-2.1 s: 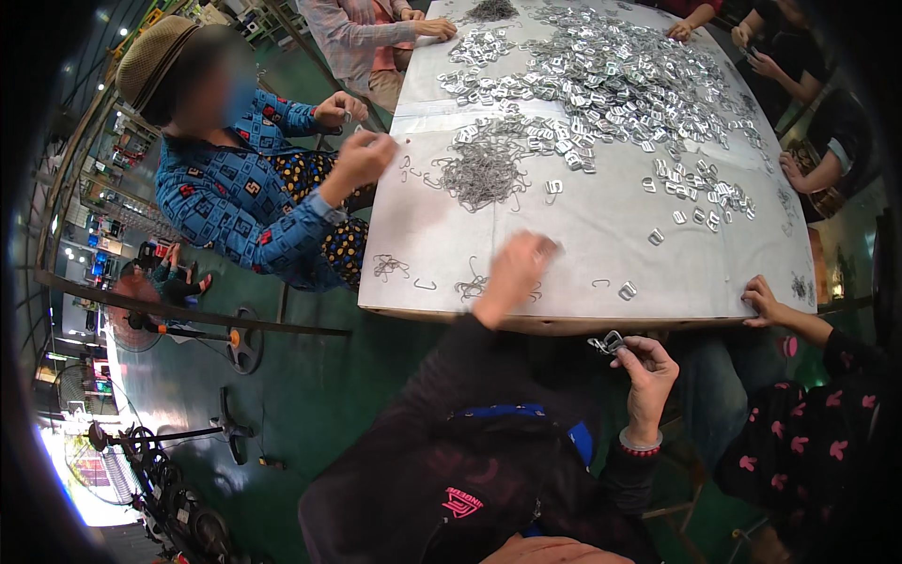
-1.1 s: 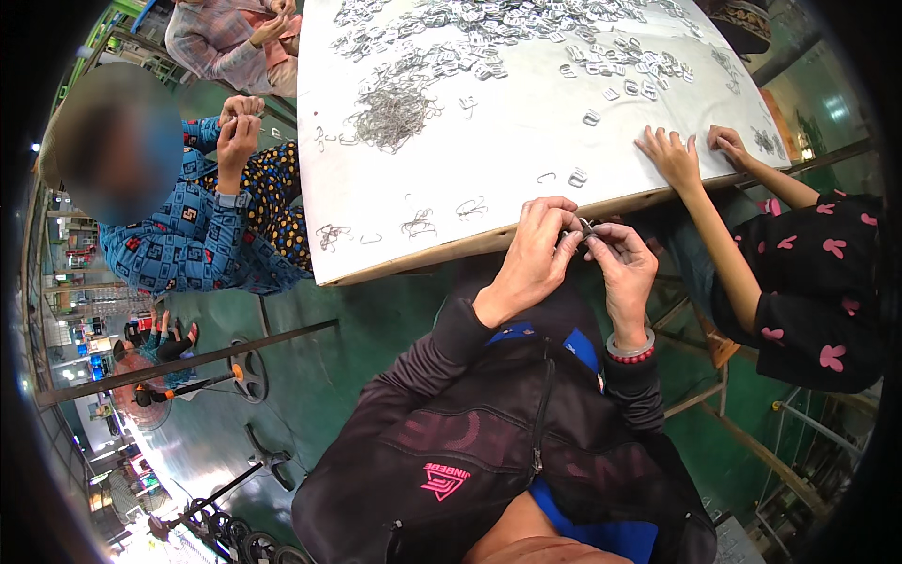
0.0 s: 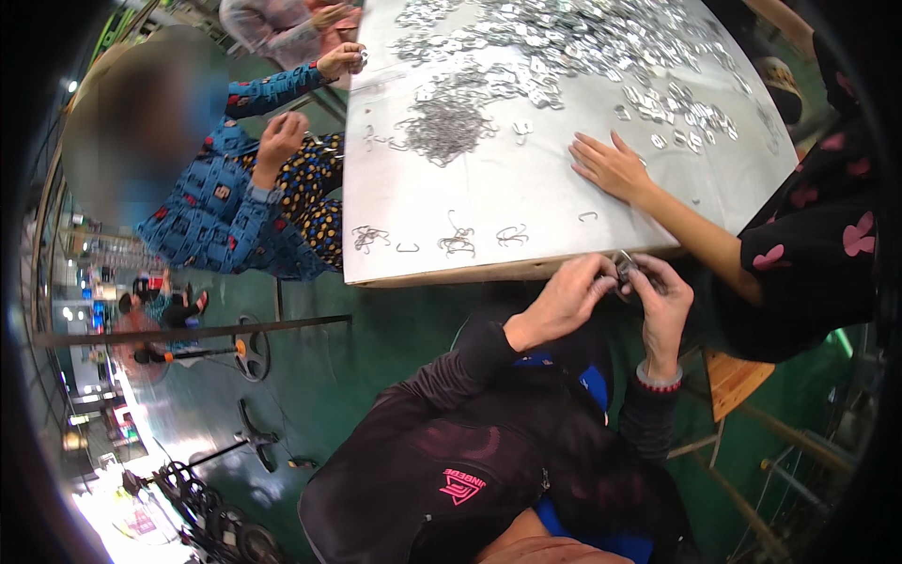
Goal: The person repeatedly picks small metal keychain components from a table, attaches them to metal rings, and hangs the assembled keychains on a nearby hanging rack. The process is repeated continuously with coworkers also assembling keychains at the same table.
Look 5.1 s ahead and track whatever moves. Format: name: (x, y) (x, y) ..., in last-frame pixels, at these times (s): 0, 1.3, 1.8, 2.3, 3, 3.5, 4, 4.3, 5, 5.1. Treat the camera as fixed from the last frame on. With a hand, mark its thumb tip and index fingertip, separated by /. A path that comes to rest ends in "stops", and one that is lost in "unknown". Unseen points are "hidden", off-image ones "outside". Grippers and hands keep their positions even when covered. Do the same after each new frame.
chain of linked metal buckles and hooks: (617, 278) (592, 293) (600, 300) (602, 286) (610, 284) (597, 303) (596, 303) (601, 308) (600, 288) (591, 287)
silver metal buckle: (626, 265) (602, 288) hidden hidden hidden hidden hidden hidden hidden hidden
silver metal buckle: hidden hidden hidden hidden hidden (657, 144) (638, 202) (633, 230) (620, 266) (611, 270)
small wire hook: hidden (510, 161) (610, 284) (610, 275) (612, 277) (611, 294) (607, 293) (610, 298) hidden hidden
left hand: (609, 281)/(607, 274) (497, 169)/(501, 163) (590, 289)/(594, 282) (603, 293)/(602, 282) (596, 293)/(602, 285) (600, 308)/(604, 304) (594, 307)/(598, 305) (598, 314)/(602, 309) (603, 292)/(602, 281) (596, 293)/(598, 279)
right hand: (631, 270)/(631, 257) (613, 295)/(611, 285) (611, 296)/(612, 286) (616, 293)/(621, 282) (635, 271)/(631, 259) (638, 170)/(640, 158) (636, 203)/(641, 191) (640, 229)/(644, 216) (630, 274)/(632, 263) (622, 276)/(625, 265)

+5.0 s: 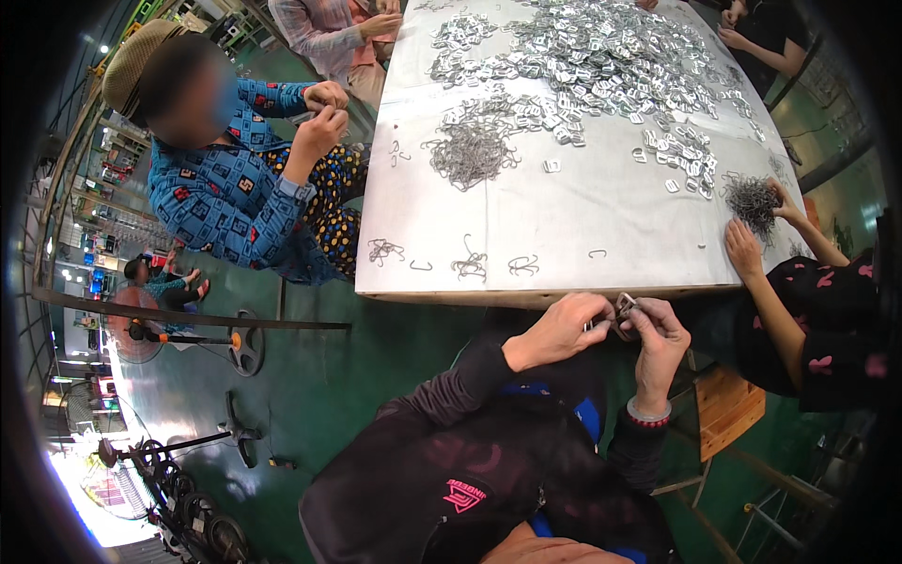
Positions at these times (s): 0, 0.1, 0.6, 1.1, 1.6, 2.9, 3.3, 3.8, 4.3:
chain of linked metal buckles and hooks: (603, 323) (594, 321) (603, 301) (595, 315) (591, 329) (573, 315) (593, 311) (594, 324) (611, 311)
silver metal buckle: (624, 303) (615, 306) (609, 296) (603, 311) (602, 323) hidden hidden hidden hidden
silver metal buckle: (552, 166) (552, 166) (552, 166) (552, 166) (552, 166) (554, 164) (590, 223) (604, 251) (626, 301)
small wire hook: hidden hidden hidden (512, 173) (541, 191) (583, 310) (603, 304) (611, 304) hidden
left hand: (605, 327)/(605, 316) (598, 327)/(601, 314) (500, 158)/(503, 153) (508, 172)/(508, 171) (536, 199)/(535, 197) (576, 317)/(578, 311) (594, 312)/(597, 307) (602, 314)/(603, 309) (608, 318)/(610, 306)
right hand: (633, 312)/(636, 302) (625, 313)/(629, 303) (612, 310)/(615, 299) (606, 322)/(609, 312) (610, 330)/(613, 322) (549, 169)/(552, 156) (598, 229)/(599, 222) (615, 252)/(616, 239) (634, 312)/(638, 302)

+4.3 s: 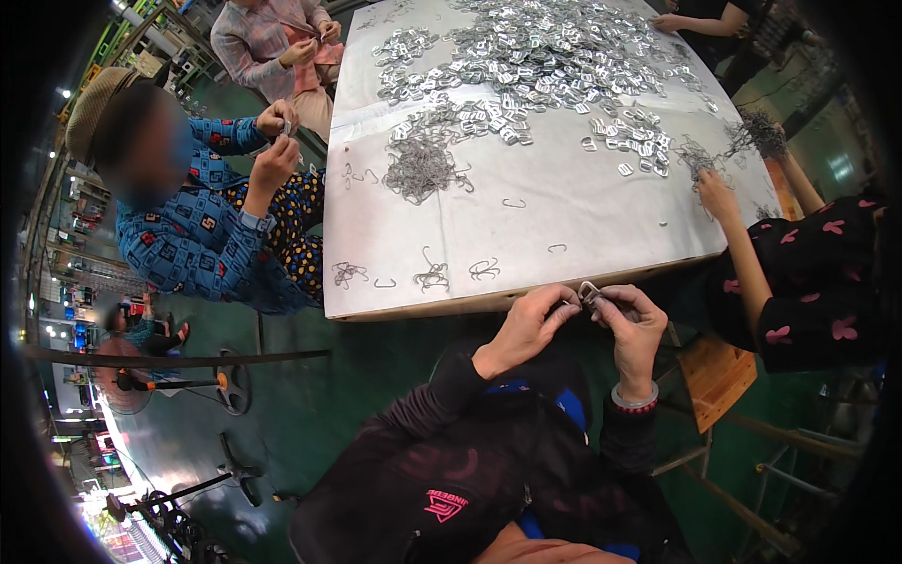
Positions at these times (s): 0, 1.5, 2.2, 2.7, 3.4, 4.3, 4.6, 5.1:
chain of linked metal buckles and hooks: (575, 303) (575, 299) (567, 304) (561, 308) (565, 346) (575, 312) (567, 305) (559, 305)
handful of silver metal buckles: hidden hidden (546, 72) (557, 119) (565, 186) stops
silver metal buckle: hidden hidden hidden hidden hidden (592, 294) (584, 289) (568, 299)
left hand: (574, 310)/(574, 298) (571, 302)/(571, 295) (565, 333)/(567, 329) (568, 335)/(570, 333) (568, 352)/(572, 347) (572, 320)/(574, 309) (570, 314)/(570, 305) (459, 179)/(465, 177)
right hand: (599, 300)/(601, 290) (597, 216)/(593, 199) (521, 76)/(534, 60) (540, 116)/(540, 96) (580, 179)/(572, 150) (601, 301)/(604, 289) (592, 300)/(596, 287) (579, 308)/(580, 297)

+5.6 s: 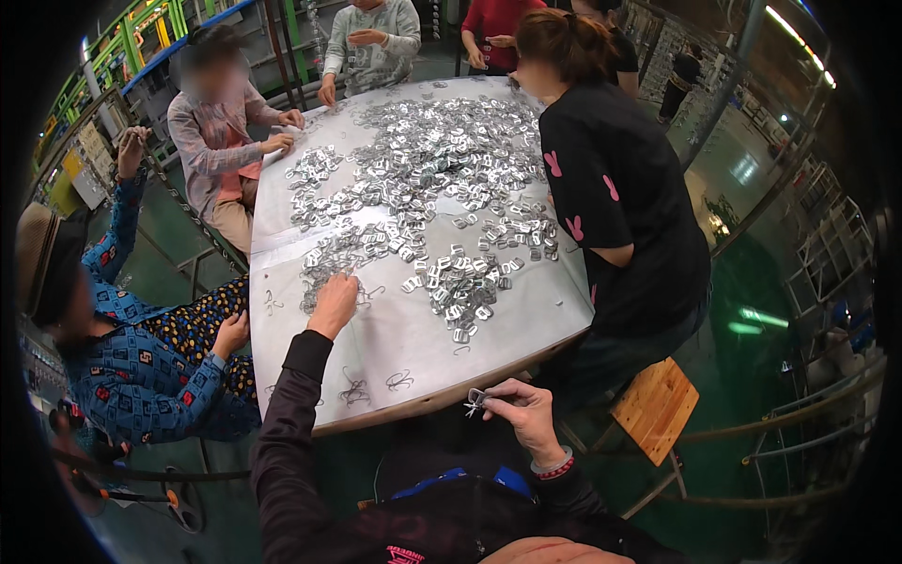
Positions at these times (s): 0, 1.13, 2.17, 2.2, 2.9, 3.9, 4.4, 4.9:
silver metal buckle: hidden hidden (490, 368) (492, 373) (481, 384) (480, 391) hidden hidden
small wire hook: (358, 283) (486, 388) (487, 401) (488, 403) hidden hidden hidden hidden
small wire hook: hidden hidden hidden hidden hidden (371, 305) (473, 387) (473, 385)
left hand: (354, 290)/(352, 289) (477, 401)/(479, 395) (480, 413)/(483, 406) (481, 413)/(484, 405) (477, 410)/(478, 399) (366, 308)/(368, 306) (471, 403)/(470, 394) (466, 402)/(469, 393)
right hand: (488, 401)/(485, 392) (515, 340)/(512, 333) (496, 375)/(497, 364) (498, 379)/(499, 367) (491, 391)/(489, 380) (490, 395)/(490, 380) (485, 397)/(484, 389) (485, 349)/(472, 335)

